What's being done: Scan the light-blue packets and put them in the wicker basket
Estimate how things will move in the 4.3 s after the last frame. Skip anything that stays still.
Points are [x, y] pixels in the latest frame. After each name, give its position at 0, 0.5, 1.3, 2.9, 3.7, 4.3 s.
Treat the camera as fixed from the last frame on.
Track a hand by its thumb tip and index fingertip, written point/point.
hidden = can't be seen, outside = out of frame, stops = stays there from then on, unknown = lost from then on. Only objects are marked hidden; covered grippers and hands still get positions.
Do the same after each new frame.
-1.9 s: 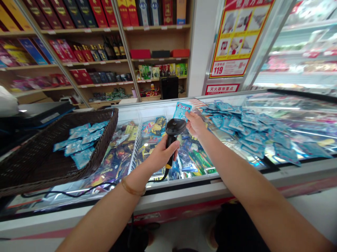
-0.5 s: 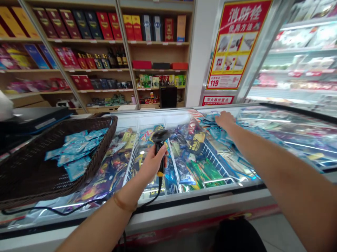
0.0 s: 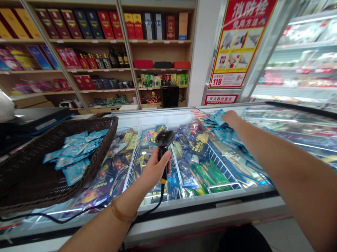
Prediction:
black barcode scanner: [164, 144] [167, 146] [170, 148] [158, 141] [160, 141] [169, 144]
light-blue packet: [219, 116] [179, 123] [175, 124] hidden hidden hidden
light-blue packet: hidden hidden hidden hidden [190, 120] [177, 122]
left hand: [172, 151]/[169, 152] [175, 154]/[172, 158] [179, 156]/[174, 159] [165, 143]/[162, 147] [168, 146]/[166, 149] [180, 154]/[174, 154]
right hand: [219, 113]/[220, 115] [178, 123]/[180, 124] [175, 125]/[176, 126] [228, 120]/[237, 121] [190, 120]/[190, 120] [177, 121]/[178, 123]

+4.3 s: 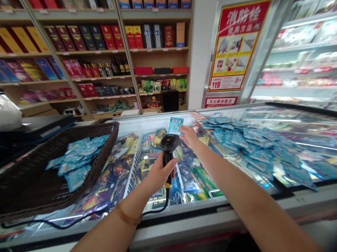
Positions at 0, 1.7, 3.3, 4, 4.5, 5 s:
black barcode scanner: [168, 148] [46, 159] [159, 146] [164, 146] [169, 149] [150, 145]
light-blue packet: hidden hidden hidden [173, 127] [174, 126] [170, 136]
left hand: [179, 157]/[173, 158] [47, 144]/[57, 153] [168, 152]/[165, 155] [175, 158]/[168, 158] [180, 163]/[174, 161] [163, 151]/[156, 152]
right hand: [176, 125]/[177, 127] [95, 130]/[101, 133] unknown

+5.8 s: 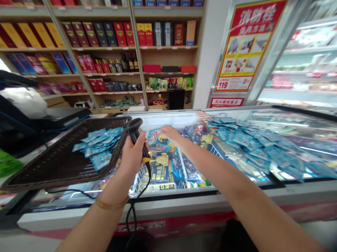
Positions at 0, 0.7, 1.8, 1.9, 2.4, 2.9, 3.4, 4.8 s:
black barcode scanner: [135, 132] [162, 134] [168, 138] [169, 138] [174, 139] [187, 143] [190, 144] [92, 142]
light-blue packet: hidden hidden [200, 134] [197, 137] [193, 130] [194, 124] [193, 122] hidden
left hand: [147, 131]/[142, 136] [174, 139]/[167, 139] [178, 143]/[171, 144] [180, 144]/[173, 144] [185, 147]/[179, 147] [195, 155]/[189, 154] [197, 157]/[192, 157] [105, 137]/[107, 145]
right hand: [159, 132]/[158, 131] [224, 132]/[226, 129] [196, 134]/[201, 134] [195, 137]/[202, 136] [194, 130]/[194, 130] [197, 121]/[195, 123] [197, 120]/[194, 123] unknown

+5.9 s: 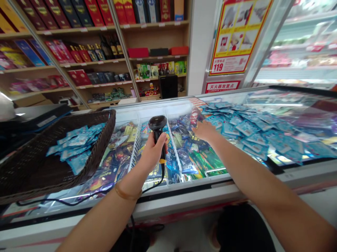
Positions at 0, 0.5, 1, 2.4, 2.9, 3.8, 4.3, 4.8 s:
black barcode scanner: [157, 128] [157, 129] [165, 133] [169, 133] [61, 139] [151, 131] [159, 132] [166, 134]
light-blue packet: hidden [196, 124] [193, 117] [184, 118] [102, 122] hidden hidden hidden
light-blue packet: hidden hidden hidden hidden hidden hidden [194, 125] [188, 121]
left hand: [167, 132]/[164, 137] [166, 133]/[163, 138] [174, 138]/[171, 139] [178, 137]/[173, 142] [75, 132]/[83, 141] [158, 132]/[156, 137] [167, 137]/[165, 140] [175, 141]/[172, 143]
right hand: [192, 127]/[197, 124] [194, 126]/[200, 122] [193, 117]/[192, 117] [184, 119]/[189, 119] [108, 112]/[110, 116] [199, 121]/[209, 120] [190, 126]/[200, 121] [190, 120]/[191, 120]

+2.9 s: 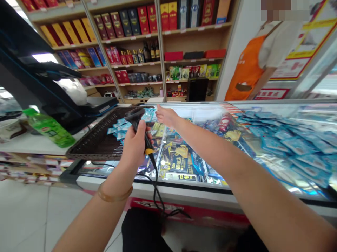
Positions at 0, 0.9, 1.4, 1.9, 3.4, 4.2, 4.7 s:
black barcode scanner: [137, 121] [191, 128] [199, 130] [208, 132] [218, 139] [113, 123] [189, 118]
light-blue packet: hidden hidden [228, 130] [223, 124] [221, 119] [150, 137] [110, 148]
left hand: [148, 118]/[145, 125] [200, 129]/[194, 134] [208, 135]/[202, 138] [218, 140]/[210, 142] [227, 150]/[217, 152] [118, 117]/[121, 126] [199, 117]/[192, 124]
right hand: [156, 107]/[157, 110] [234, 127]/[245, 128] [223, 130]/[234, 127] [224, 124]/[225, 124] [222, 118]/[223, 121] [143, 118]/[146, 118] [217, 125]/[213, 123]

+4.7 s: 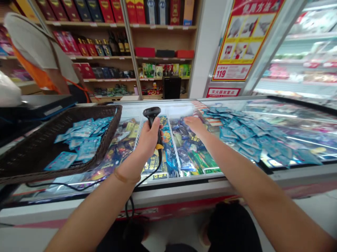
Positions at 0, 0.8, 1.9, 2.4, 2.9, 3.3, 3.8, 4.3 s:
black barcode scanner: [152, 117] [169, 126] [181, 129] [191, 134] [189, 135] [131, 116] [68, 123] [163, 118]
light-blue packet: hidden hidden [202, 117] [194, 115] [193, 115] [164, 123] hidden hidden
left hand: [161, 115]/[157, 123] [176, 129]/[173, 134] [189, 136]/[182, 141] [196, 145]/[191, 147] [195, 143]/[189, 146] [141, 117]/[139, 124] [79, 119]/[84, 129] [172, 119]/[167, 126]
right hand: [185, 122]/[182, 121] [191, 128]/[193, 121] [202, 113]/[199, 114] [194, 111]/[193, 114] [194, 113]/[194, 115] [165, 121]/[166, 121] [119, 117]/[121, 112] [194, 126]/[198, 121]

